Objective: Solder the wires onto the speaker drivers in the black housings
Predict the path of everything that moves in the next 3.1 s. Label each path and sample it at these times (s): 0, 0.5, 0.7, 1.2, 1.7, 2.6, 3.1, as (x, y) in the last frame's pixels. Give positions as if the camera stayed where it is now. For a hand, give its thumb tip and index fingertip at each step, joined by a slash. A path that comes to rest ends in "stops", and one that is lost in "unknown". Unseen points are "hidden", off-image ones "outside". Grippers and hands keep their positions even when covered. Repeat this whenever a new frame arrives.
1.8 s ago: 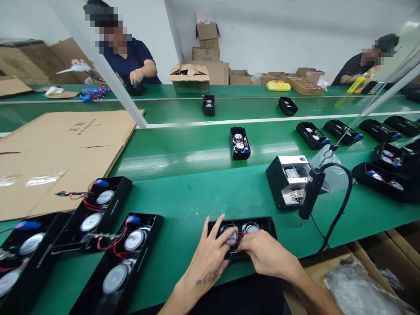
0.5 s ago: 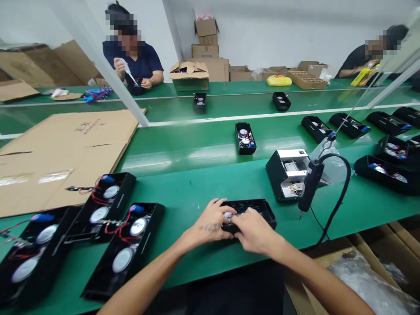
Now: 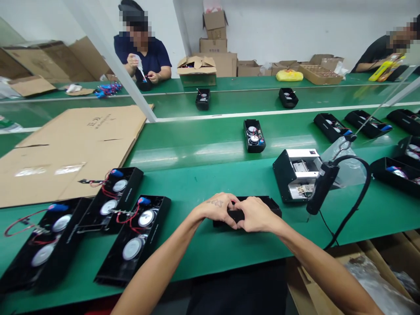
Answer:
left hand: (238, 228)/(232, 218) (240, 225)/(225, 217) (239, 226)/(224, 217) (239, 230)/(227, 221) (238, 228)/(225, 216) (240, 236)/(234, 221) (242, 235)/(226, 225)

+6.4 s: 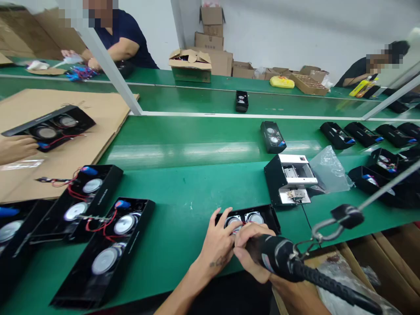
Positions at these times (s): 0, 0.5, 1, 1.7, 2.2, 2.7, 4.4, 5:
black speaker housing with two drivers: (249, 225) (246, 230) (248, 230) (245, 229) (242, 228) (247, 233) (232, 138) (232, 138)
black speaker housing with two drivers: (110, 249) (110, 249) (110, 249) (110, 249) (110, 249) (110, 249) (145, 243) (221, 228)
black corded electric screwdriver: (272, 253) (379, 206) (341, 202) (328, 234) (316, 262) (344, 266) (314, 194) (314, 194)
left hand: (240, 238)/(246, 230) (233, 247)/(228, 242) (248, 245)/(248, 237) (249, 241)/(245, 242) (248, 243)/(246, 245) (242, 236)/(243, 228) (121, 264)/(121, 253) (181, 262)/(184, 261)
right hand: (233, 250)/(240, 250) (333, 191)/(352, 189) (312, 193)/(321, 192) (290, 226)/(299, 222) (269, 249)/(282, 247) (292, 243)/(301, 238) (180, 273)/(180, 257) (262, 235)/(254, 244)

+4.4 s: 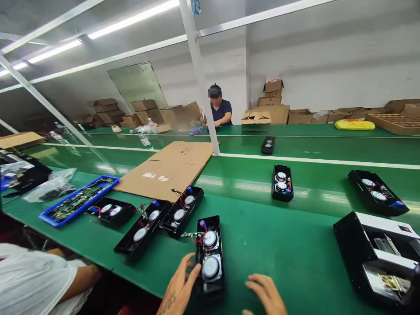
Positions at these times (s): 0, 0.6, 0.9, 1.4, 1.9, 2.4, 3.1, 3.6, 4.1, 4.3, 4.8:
black speaker housing with two drivers: (210, 255) (277, 275) (299, 289) (301, 286) (299, 291) (299, 292) (299, 271) (299, 268) (298, 280) (298, 290) (296, 287)
black corded electric screwdriver: (413, 293) (413, 293) (413, 293) (413, 293) (413, 293) (413, 293) (413, 293) (413, 293) (413, 293) outside outside
left hand: (197, 263)/(194, 255) (236, 292)/(237, 294) (249, 287)/(247, 288) (276, 289)/(286, 295) (276, 308)/(288, 299) (274, 305)/(288, 302) (288, 290)/(279, 277) (290, 289)/(278, 273) (288, 309)/(285, 301) outside/(283, 304) (287, 313)/(282, 299)
right hand: (233, 305)/(234, 287) outside outside (316, 275)/(304, 265) (307, 308)/(298, 313) (309, 313)/outside (297, 286)/(285, 268) (293, 283)/(287, 273) (335, 282)/(335, 270) (419, 284)/outside outside

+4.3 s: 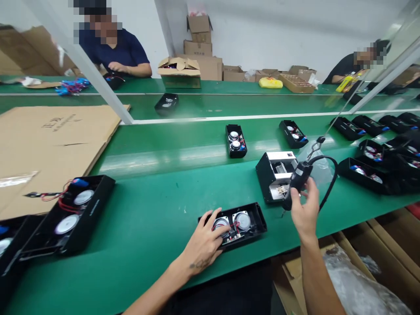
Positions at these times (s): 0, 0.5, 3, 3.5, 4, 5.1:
black speaker housing with two drivers: (233, 227) (231, 227) (242, 221) (244, 222) (237, 223) (228, 225)
black corded electric screwdriver: (297, 185) (337, 191) hidden hidden (302, 234) (306, 207)
left hand: (225, 251)/(222, 245) (225, 249)/(220, 242) (237, 240)/(239, 231) (238, 237)/(245, 226) (229, 245)/(227, 238) (241, 236)/(237, 237)
right hand: (292, 190)/(304, 180) (306, 184)/(317, 181) unknown

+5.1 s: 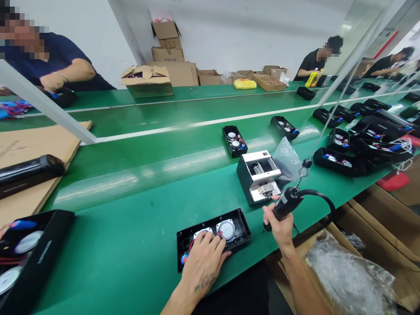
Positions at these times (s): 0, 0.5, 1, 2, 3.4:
black corded electric screwdriver: (283, 207) (317, 198) (279, 182) (273, 227) (282, 233)
left hand: (227, 248)/(222, 250) (229, 246)/(225, 250) (234, 243)/(227, 247) (235, 244)/(227, 247) (230, 244)/(230, 247)
right hand: (264, 206)/(271, 200) (287, 190)/(297, 187) (264, 187)/(272, 180) (244, 228)/(252, 215) (256, 230)/(264, 217)

